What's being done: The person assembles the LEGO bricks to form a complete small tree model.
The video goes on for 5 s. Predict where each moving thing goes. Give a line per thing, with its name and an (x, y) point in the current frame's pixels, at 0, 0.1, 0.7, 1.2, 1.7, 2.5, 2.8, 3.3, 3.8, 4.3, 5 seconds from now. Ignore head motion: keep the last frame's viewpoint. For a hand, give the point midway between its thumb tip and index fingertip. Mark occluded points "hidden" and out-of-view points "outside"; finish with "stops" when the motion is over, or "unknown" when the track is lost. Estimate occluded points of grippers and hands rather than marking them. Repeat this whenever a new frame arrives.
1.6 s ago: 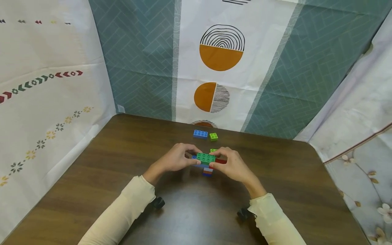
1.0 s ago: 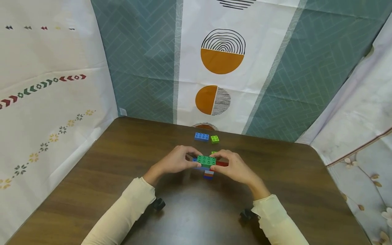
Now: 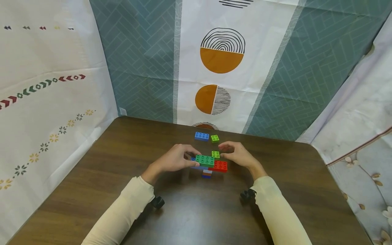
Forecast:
lime green square LEGO brick: (216, 154) (216, 154) (215, 154) (221, 151) (223, 157) (219, 162) stops
right hand: (218, 151) (217, 152) (216, 154) (221, 152) (225, 158) (218, 163) stops

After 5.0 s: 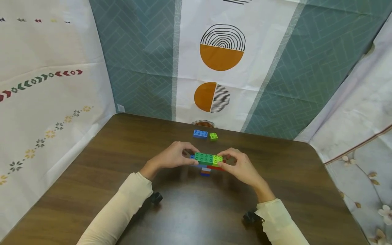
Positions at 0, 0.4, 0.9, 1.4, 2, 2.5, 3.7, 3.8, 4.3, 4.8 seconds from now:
light blue rectangular LEGO brick: (200, 133) (200, 133) (200, 133) (202, 134) (202, 134) (205, 142) (210, 156) stops
left hand: (196, 160) (196, 141) (195, 132) (195, 133) (195, 134) (196, 143) (200, 156) stops

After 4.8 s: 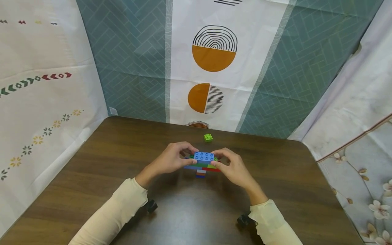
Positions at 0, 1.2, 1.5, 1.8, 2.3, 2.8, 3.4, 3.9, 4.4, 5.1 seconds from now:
right hand: (209, 160) (209, 160) (209, 161) (209, 160) (213, 151) (214, 137) (212, 137) (209, 138) (210, 140) (213, 143)

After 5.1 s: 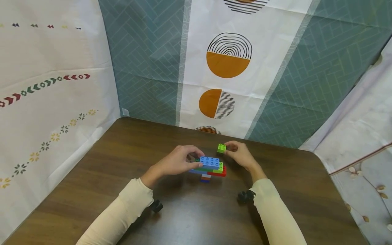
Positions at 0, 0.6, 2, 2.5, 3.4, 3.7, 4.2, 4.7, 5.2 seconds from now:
multicolored LEGO tree model: (207, 171) (211, 170) (211, 170) (210, 170) (210, 170) (211, 170) (210, 169) (211, 165) (212, 163)
light blue rectangular LEGO brick: (209, 162) (213, 162) (212, 164) (212, 164) (212, 163) (212, 163) (212, 163) (213, 160) (214, 154)
lime green square LEGO brick: (222, 148) (229, 148) (214, 158) (214, 158) (214, 158) (214, 158) (213, 159) (214, 153) (215, 147)
left hand: (201, 163) (204, 162) (205, 161) (208, 157) (209, 158) (209, 158) (209, 159) (209, 153) (208, 149)
right hand: (223, 149) (231, 149) (216, 160) (215, 160) (215, 160) (215, 160) (215, 161) (215, 155) (216, 152)

